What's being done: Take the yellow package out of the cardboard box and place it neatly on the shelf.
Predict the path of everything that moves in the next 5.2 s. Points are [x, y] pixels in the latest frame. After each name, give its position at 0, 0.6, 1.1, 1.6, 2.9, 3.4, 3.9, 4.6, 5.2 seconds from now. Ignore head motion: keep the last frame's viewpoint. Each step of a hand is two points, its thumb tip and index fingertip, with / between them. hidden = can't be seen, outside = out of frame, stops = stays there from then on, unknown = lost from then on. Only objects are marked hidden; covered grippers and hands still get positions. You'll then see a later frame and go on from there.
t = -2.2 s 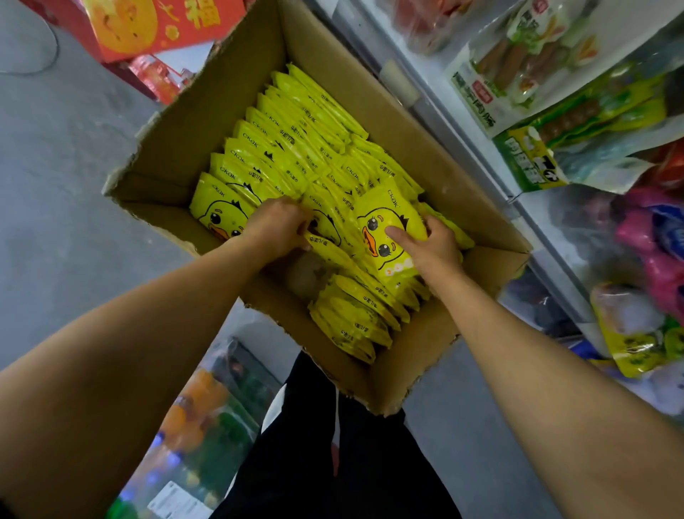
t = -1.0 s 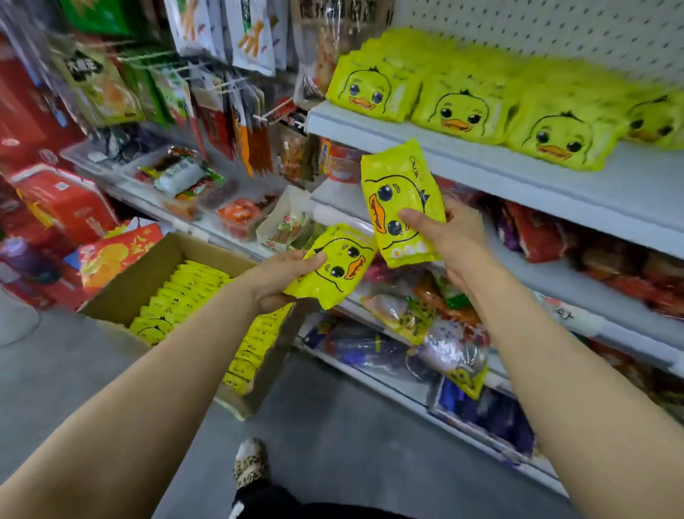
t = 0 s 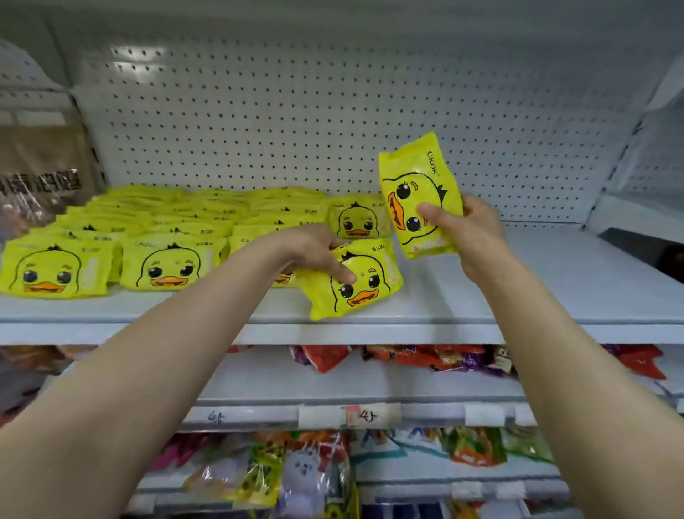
yellow duck wipes pack: [353, 278] [363, 234] [363, 222] [349, 227] hidden hidden hidden hidden hidden
yellow duck wipes pack: [421, 197] [439, 183] [439, 184] [384, 208] [359, 228] stops
left hand: [360, 283]/[352, 267] [363, 235]/[363, 210] [357, 226]/[361, 196] [331, 225]/[317, 208] [329, 219]/[317, 214] [320, 225]/[308, 190] [93, 353]/[66, 299] outside outside
right hand: [418, 211]/[428, 199] [437, 191]/[444, 185] [439, 193]/[446, 187] [390, 216]/[393, 197] [368, 229]/[363, 201] [350, 217]/[354, 193] [170, 312]/[174, 264] outside outside

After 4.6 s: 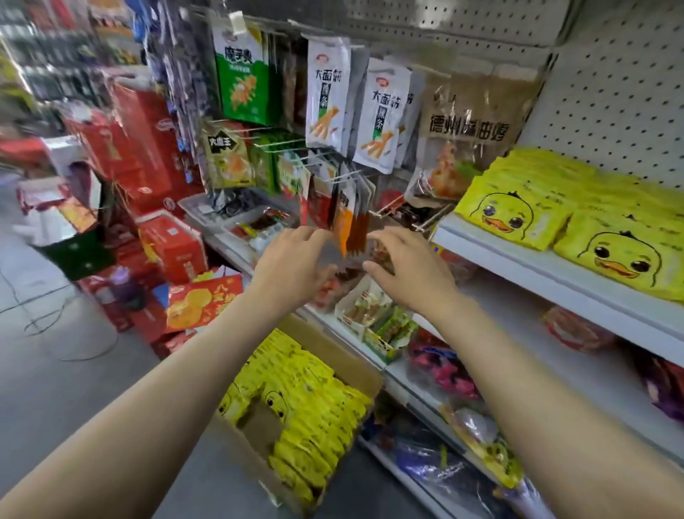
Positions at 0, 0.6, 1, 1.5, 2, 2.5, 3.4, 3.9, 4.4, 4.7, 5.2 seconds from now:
yellow duck wipes pack: hidden [233, 400] [233, 400] [227, 401] [234, 397] [276, 344] [519, 371] outside outside outside outside
yellow duck wipes pack: [276, 402] [276, 402] [276, 402] [276, 400] [282, 394] [317, 358] [610, 412] outside outside outside outside
left hand: [336, 266]/[329, 237] [275, 336]/[271, 321] [249, 385]/[245, 375] [228, 393]/[232, 379] [229, 388]/[228, 382] [272, 337]/[269, 336] [518, 387]/[494, 349] outside outside outside outside
right hand: [365, 259]/[370, 232] [301, 337]/[306, 324] [282, 388]/[287, 381] [274, 400]/[285, 393] [282, 389]/[287, 386] [323, 351]/[324, 335] [606, 418]/[626, 395] outside outside outside outside

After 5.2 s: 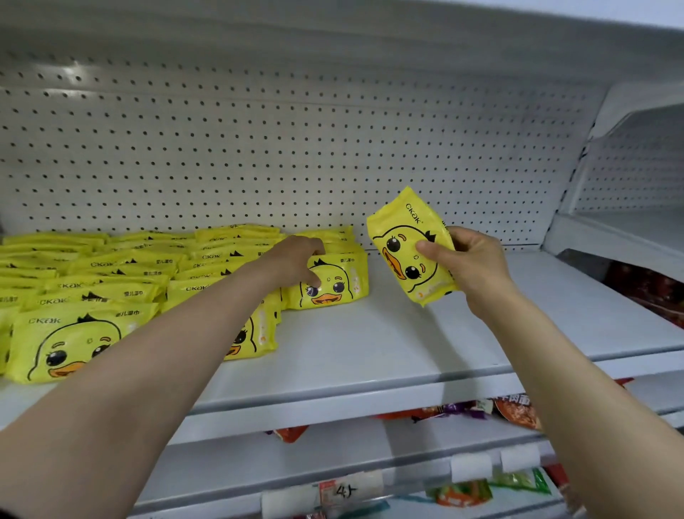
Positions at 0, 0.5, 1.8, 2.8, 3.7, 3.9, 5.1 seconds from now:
yellow duck wipes pack: [413, 246] [398, 260] [330, 293] [342, 274] stops
left hand: [320, 287]/[322, 253] [315, 276]/[311, 250] [279, 303]/[268, 281] outside unknown
right hand: [417, 246]/[424, 238] [402, 258]/[405, 248] [316, 306]/[307, 261] [94, 431]/[104, 348] unknown

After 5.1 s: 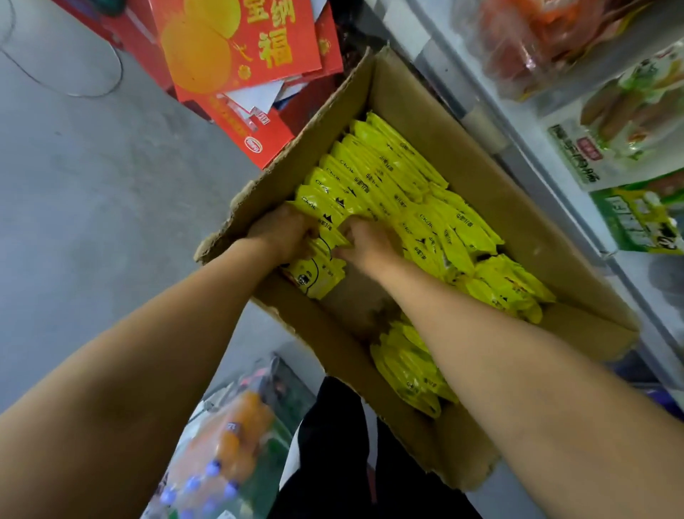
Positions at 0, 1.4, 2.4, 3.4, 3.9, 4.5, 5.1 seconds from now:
yellow duck wipes pack: [314, 271] [378, 313] hidden hidden hidden hidden hidden
yellow duck wipes pack: [329, 238] [494, 313] hidden hidden hidden hidden hidden
left hand: [308, 255]/[316, 236] [383, 302]/[363, 283] unknown
right hand: [331, 255]/[341, 234] [506, 303]/[533, 310] unknown

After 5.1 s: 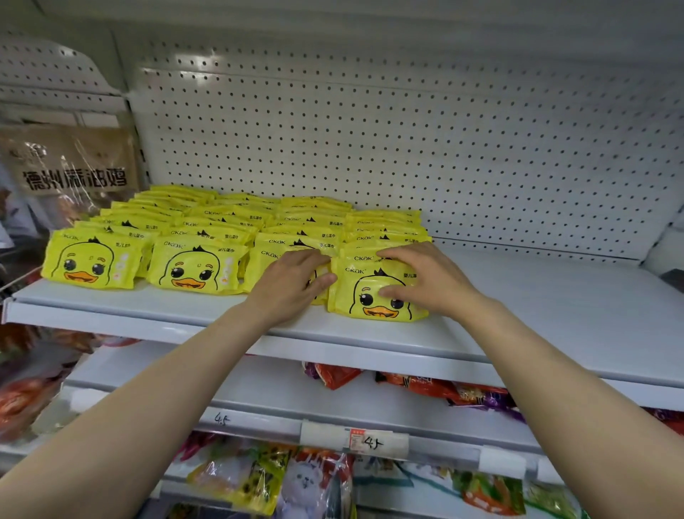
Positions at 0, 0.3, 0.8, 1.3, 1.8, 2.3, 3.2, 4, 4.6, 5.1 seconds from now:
left hand: [332, 276]/[326, 259] [333, 284]/[325, 264] [336, 284]/[325, 258] [294, 283]/[279, 230] [1, 445]/outside outside outside outside outside outside
right hand: [379, 292]/[378, 254] [376, 305]/[374, 257] [374, 304]/[375, 256] [342, 267]/[335, 229] [106, 393]/[107, 324] outside outside outside outside outside

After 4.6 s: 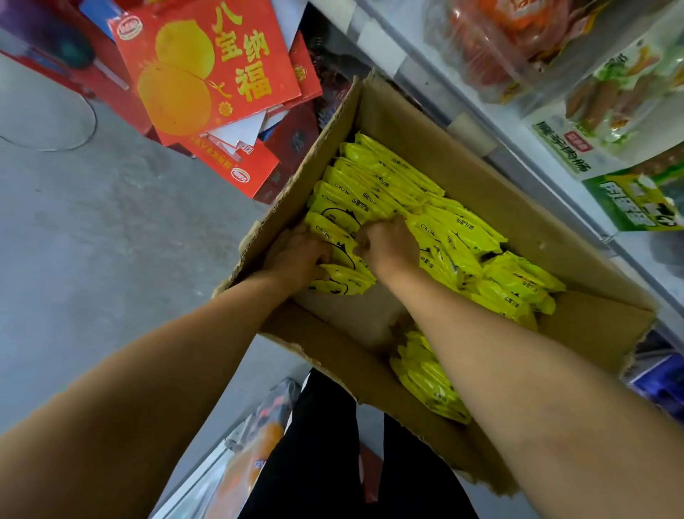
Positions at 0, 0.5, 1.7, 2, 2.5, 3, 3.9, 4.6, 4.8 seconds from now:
yellow duck wipes pack: [340, 278] [372, 289] hidden hidden hidden hidden hidden hidden hidden
yellow duck wipes pack: [342, 246] [415, 249] hidden hidden hidden hidden hidden hidden hidden
left hand: [330, 277]/[326, 267] [367, 274]/[357, 265] unknown
right hand: [355, 249]/[356, 239] [444, 244]/[440, 226] unknown

